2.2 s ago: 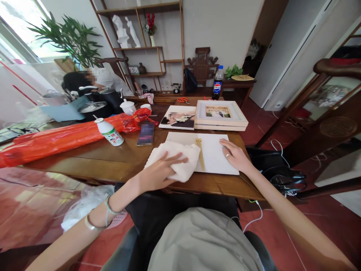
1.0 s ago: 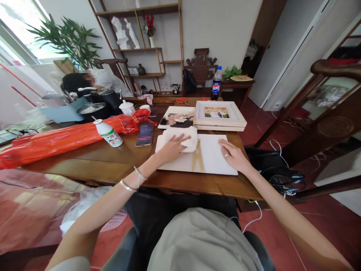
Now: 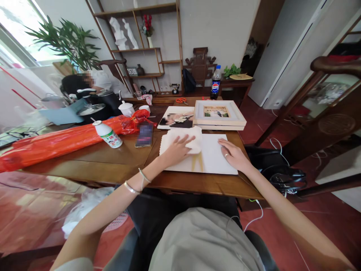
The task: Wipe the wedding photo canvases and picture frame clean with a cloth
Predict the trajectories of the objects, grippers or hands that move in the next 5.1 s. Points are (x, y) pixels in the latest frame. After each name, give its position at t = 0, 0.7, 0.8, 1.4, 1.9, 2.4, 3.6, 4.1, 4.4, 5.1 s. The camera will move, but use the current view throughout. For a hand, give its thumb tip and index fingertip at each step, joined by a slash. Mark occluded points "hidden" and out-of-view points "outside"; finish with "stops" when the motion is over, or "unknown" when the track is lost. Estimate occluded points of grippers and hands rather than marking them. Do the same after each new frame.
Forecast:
white cloth: (182, 142) (186, 139) (189, 138) (188, 139) (212, 137) (201, 152) (198, 147) (206, 170) (192, 143) (180, 140)
left hand: (191, 155)/(190, 153) (200, 147)/(195, 147) (204, 142)/(199, 143) (202, 139)/(195, 141) (226, 138)/(220, 139) (212, 166)/(211, 163) (211, 156)/(210, 153) (220, 184)/(221, 174) (203, 153)/(202, 152) (184, 150)/(186, 151)

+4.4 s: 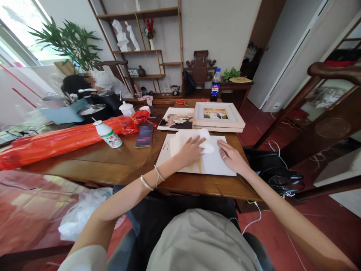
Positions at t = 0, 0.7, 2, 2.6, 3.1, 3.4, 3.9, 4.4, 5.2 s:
white cloth: (191, 144) (179, 141) (175, 151) (176, 154) (177, 141) (177, 141) (175, 149) (176, 145) (177, 142)
left hand: (202, 154)/(201, 154) (184, 151)/(185, 152) (180, 164)/(172, 167) (181, 167)/(178, 168) (183, 153)/(179, 154) (182, 153)/(181, 154) (179, 161)/(178, 160) (181, 156)/(179, 156) (183, 154)/(183, 153)

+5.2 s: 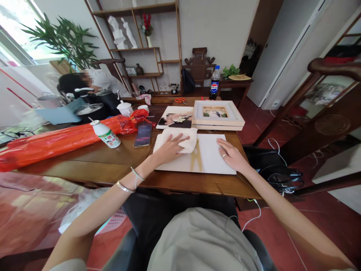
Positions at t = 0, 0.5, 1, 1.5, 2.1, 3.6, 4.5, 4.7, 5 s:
white cloth: (177, 142) (180, 153) (183, 154) (184, 142) (196, 153) (199, 156) (194, 141) (193, 138) (200, 160)
left hand: (183, 153)/(182, 152) (188, 168)/(188, 167) (192, 170)/(192, 168) (196, 151)/(195, 150) (207, 167)/(206, 166) (212, 169)/(209, 166) unknown

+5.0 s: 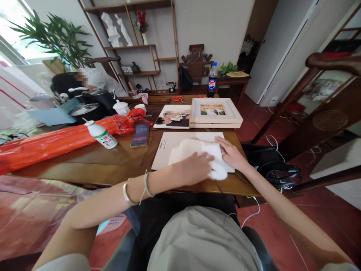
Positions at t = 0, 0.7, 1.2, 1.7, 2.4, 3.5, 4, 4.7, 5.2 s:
white cloth: (198, 159) (201, 161) (188, 140) (188, 159) (181, 167) (170, 146) (171, 152) (174, 138) (172, 152)
left hand: (207, 172)/(206, 171) (214, 176)/(214, 171) (201, 151)/(197, 149) (199, 175)/(196, 174) (189, 188)/(185, 187) (178, 161)/(171, 163) (177, 167)/(174, 170) (182, 145)/(176, 149) (178, 164)/(172, 167)

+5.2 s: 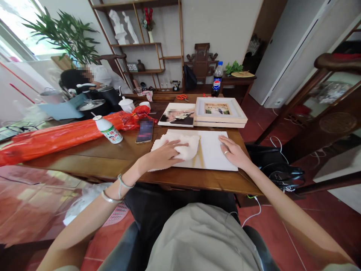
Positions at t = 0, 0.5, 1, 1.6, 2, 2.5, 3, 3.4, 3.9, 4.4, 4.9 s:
white cloth: (177, 148) (177, 136) (174, 152) (177, 157) (181, 140) (186, 164) (188, 136) (187, 136) (200, 134) (204, 135) (206, 168)
left hand: (182, 160)/(176, 163) (187, 146)/(180, 149) (181, 166)/(179, 166) (185, 174)/(182, 177) (195, 152)/(191, 151) (197, 182)/(193, 183) (204, 137)/(198, 139) (201, 136)/(193, 139) (217, 132)/(205, 138) (220, 138)/(213, 138) (220, 182)/(220, 177)

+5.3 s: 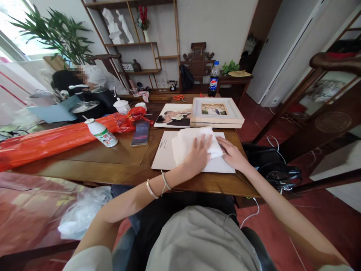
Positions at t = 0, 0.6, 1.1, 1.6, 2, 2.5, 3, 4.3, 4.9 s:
white cloth: (196, 145) (193, 143) (194, 171) (178, 139) (173, 156) (173, 137) (169, 147) (173, 139) (172, 148)
left hand: (210, 155)/(210, 151) (205, 156)/(203, 154) (205, 191)/(202, 190) (185, 150)/(183, 150) (182, 173)/(178, 175) (179, 148)/(177, 147) (174, 165)/(172, 165) (178, 151)/(179, 150) (178, 161)/(178, 160)

